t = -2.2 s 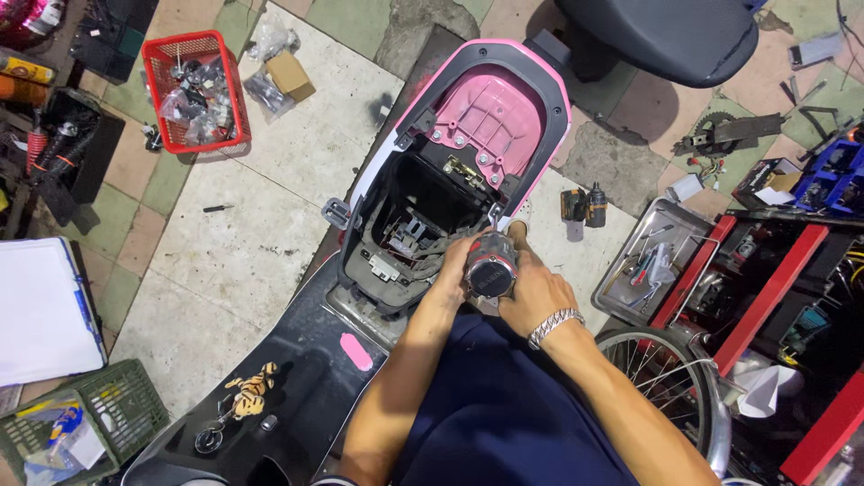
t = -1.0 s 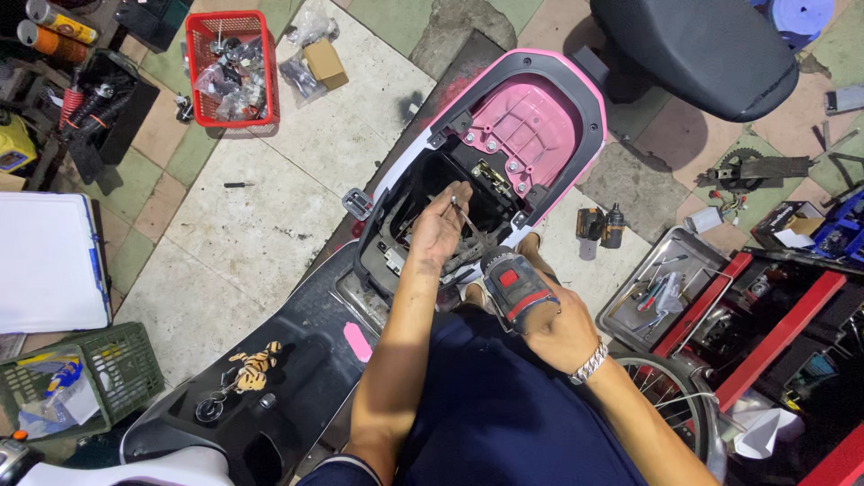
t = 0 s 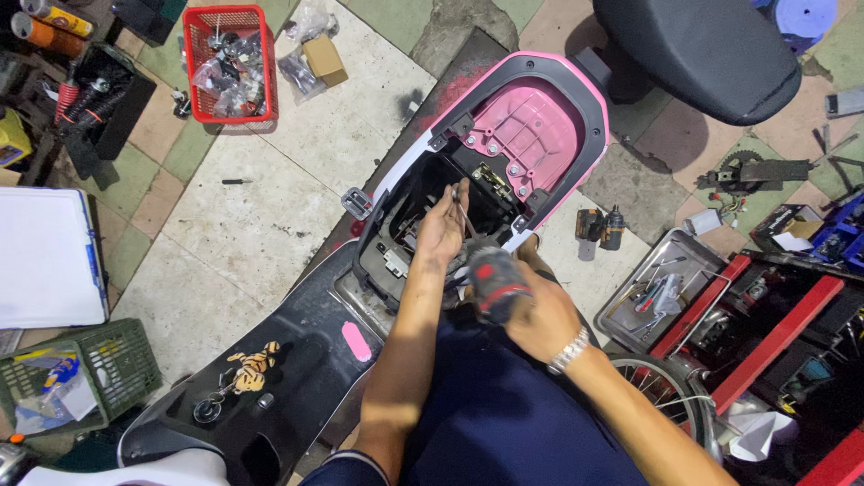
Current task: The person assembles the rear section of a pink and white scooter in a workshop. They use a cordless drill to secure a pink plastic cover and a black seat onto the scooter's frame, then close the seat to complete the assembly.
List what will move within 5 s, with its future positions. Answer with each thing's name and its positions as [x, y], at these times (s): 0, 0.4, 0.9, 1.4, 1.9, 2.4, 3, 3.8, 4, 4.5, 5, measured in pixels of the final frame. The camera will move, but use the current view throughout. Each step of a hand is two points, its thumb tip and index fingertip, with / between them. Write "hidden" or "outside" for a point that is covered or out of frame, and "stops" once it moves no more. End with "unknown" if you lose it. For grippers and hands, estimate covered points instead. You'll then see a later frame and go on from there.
cordless drill: [495, 282] [411, 210] [407, 180] [403, 186] [323, 294] [460, 341] [463, 333] [467, 329] [466, 330] stops
left hand: [446, 190]/[457, 184] [429, 153]/[435, 152] [390, 170]/[414, 154] [414, 219]/[419, 218] [413, 356]/[418, 349] [411, 346]/[408, 351] [408, 338]/[404, 340] [395, 336]/[402, 341] [389, 335]/[397, 339] [392, 342]/[395, 346] [390, 343]/[394, 351]
right hand: [521, 309]/[515, 264] [417, 245]/[438, 202] [398, 219]/[427, 191] [411, 223]/[438, 191] [350, 331]/[343, 308] [484, 354]/[486, 350] [476, 348]/[468, 347] [481, 347]/[468, 345] [481, 345]/[467, 343] [478, 351]/[467, 347] [477, 351]/[466, 348]

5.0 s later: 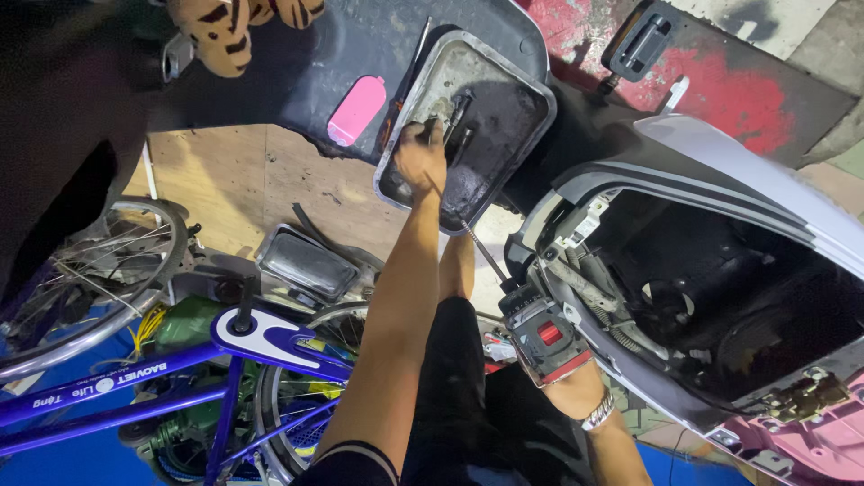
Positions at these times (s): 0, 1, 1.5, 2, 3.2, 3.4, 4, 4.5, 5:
cordless drill: [543, 336] [538, 330] [537, 326] [691, 458] outside outside outside outside outside
left hand: [440, 124]/[424, 129] [447, 121]/[448, 104] [440, 123]/[437, 106] [546, 238]/[554, 227] outside outside outside/[759, 479] outside [777, 447]/[757, 445]
right hand: [525, 362]/[522, 337] [522, 358]/[519, 330] [520, 353]/[516, 327] [625, 474]/[634, 446] outside outside outside outside outside

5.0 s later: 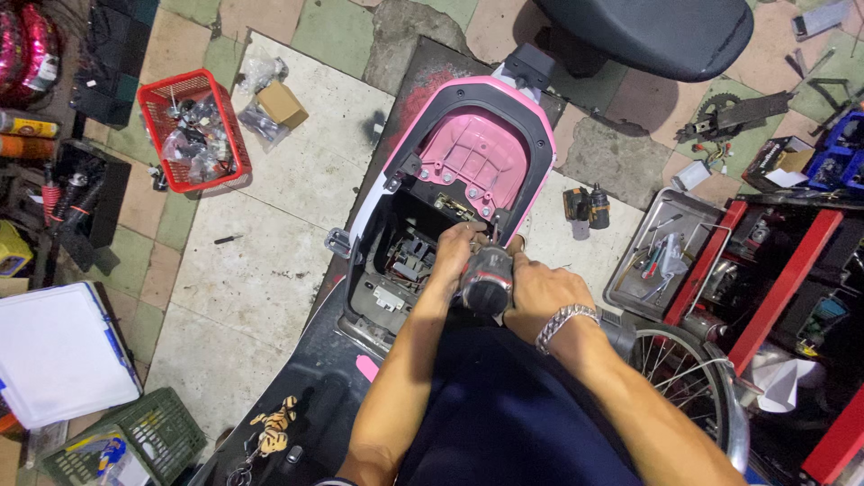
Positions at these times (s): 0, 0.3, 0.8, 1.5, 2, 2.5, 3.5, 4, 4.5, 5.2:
cordless drill: [487, 279] [487, 275] [508, 304] [584, 301] [571, 283] [574, 250] [544, 235] [536, 255] [567, 267] [584, 259]
left hand: [472, 229]/[485, 226] [474, 227]/[475, 221] [481, 202]/[488, 204] [506, 167]/[514, 171] [527, 170]/[531, 180] [544, 179]/[541, 165] [515, 212]/[510, 199] [491, 203]/[491, 194] [471, 182]/[474, 174] [472, 185]/[475, 182]
right hand: [514, 301]/[524, 257] [521, 298]/[522, 257] [546, 329]/[538, 275] [612, 319]/[600, 262] [587, 311]/[587, 257] [577, 278]/[589, 243] [561, 268]/[574, 240] [561, 290]/[567, 237] [564, 296]/[563, 270] [563, 296]/[569, 266]

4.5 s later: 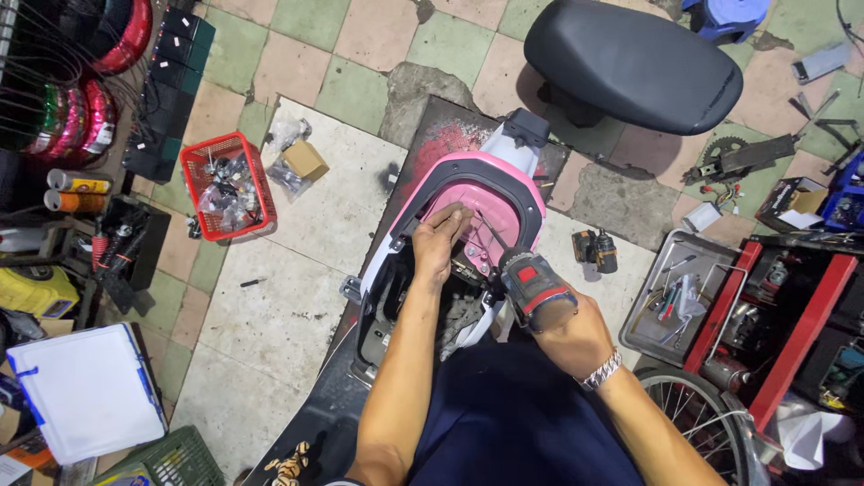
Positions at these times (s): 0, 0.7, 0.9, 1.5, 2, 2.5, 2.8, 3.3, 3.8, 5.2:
cordless drill: [536, 289] [554, 282] [553, 281] [544, 286] [545, 284] [547, 284] [546, 284] [545, 282] [551, 279] [428, 230]
left hand: [458, 213]/[463, 205] [461, 215]/[465, 212] [466, 218]/[467, 215] [455, 208]/[467, 209] [454, 206]/[466, 211] [454, 208]/[465, 211] [453, 210]/[465, 210] [451, 209]/[464, 211] [445, 207]/[458, 208] [443, 168]/[443, 175]
right hand: [533, 317]/[533, 292] [535, 317]/[542, 288] [535, 317]/[541, 293] [530, 321]/[527, 299] [529, 320]/[529, 291] [530, 321]/[527, 296] [528, 319]/[528, 297] [526, 319]/[525, 295] [525, 320]/[524, 303] [448, 259]/[463, 231]

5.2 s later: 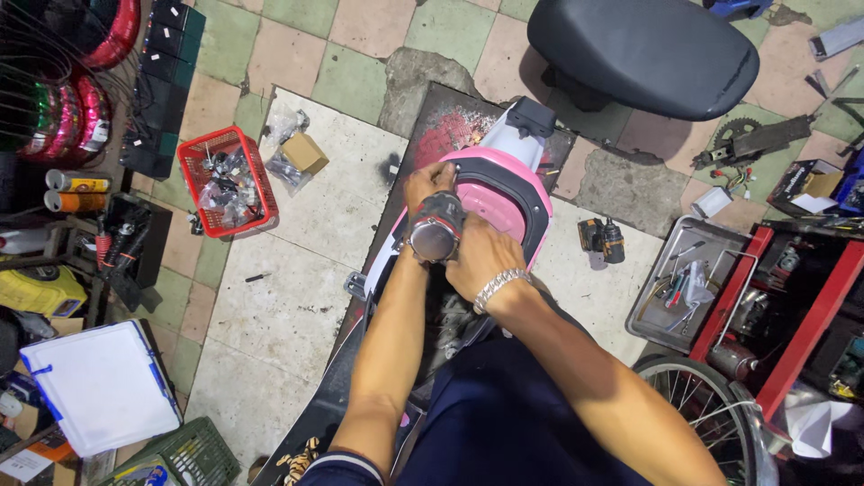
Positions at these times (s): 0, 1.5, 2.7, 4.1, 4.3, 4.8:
cordless drill: [436, 228] [472, 304] [433, 305] [417, 253] [408, 253] [492, 300]
left hand: [451, 161]/[450, 167] [403, 225]/[414, 222] [430, 239]/[434, 234] [444, 226]/[449, 219] [444, 228]/[449, 221] [438, 250]/[442, 243]
right hand: [456, 258]/[473, 229] [494, 325]/[467, 276] [452, 328]/[451, 284] [433, 280]/[451, 248] [423, 282]/[440, 248] [514, 334]/[489, 289]

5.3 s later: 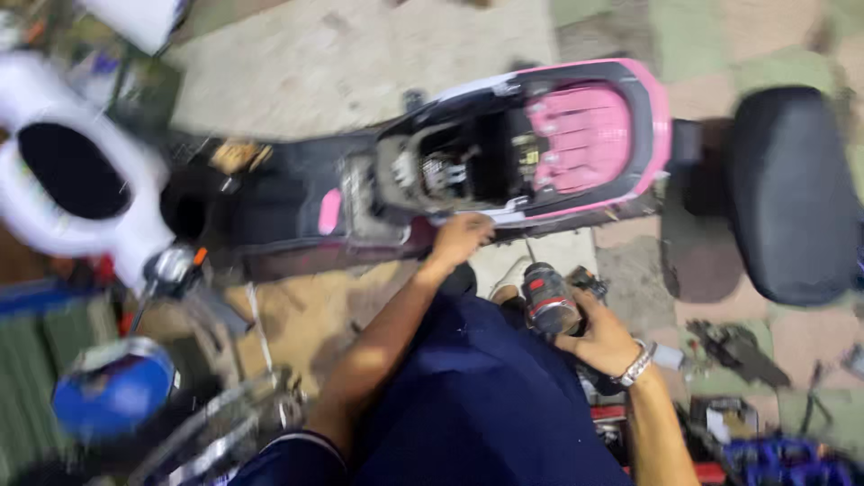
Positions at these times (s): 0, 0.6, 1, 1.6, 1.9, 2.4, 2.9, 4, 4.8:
cordless drill: [549, 300] [443, 336] [378, 274] [377, 239] [372, 241] [372, 241] [372, 241] hidden hidden
small pink plastic cover: [329, 211] [329, 211] [329, 211] [322, 237] [316, 249] [320, 344] [223, 371] [220, 235] [249, 212]
left hand: [486, 227]/[490, 228] [403, 294]/[408, 293] [363, 288]/[366, 288] [333, 250]/[323, 246] [316, 263]/[325, 254] [310, 336]/[321, 323] [215, 372]/[225, 371] [231, 246]/[224, 229] [253, 225]/[254, 200]
right hand: [556, 344]/[564, 290] [458, 361]/[458, 322] [387, 280]/[382, 256] [387, 249]/[379, 219] [381, 254]/[379, 218] [359, 311]/[357, 305] [232, 377]/[228, 366] [246, 269]/[253, 264] [205, 305]/[219, 301]

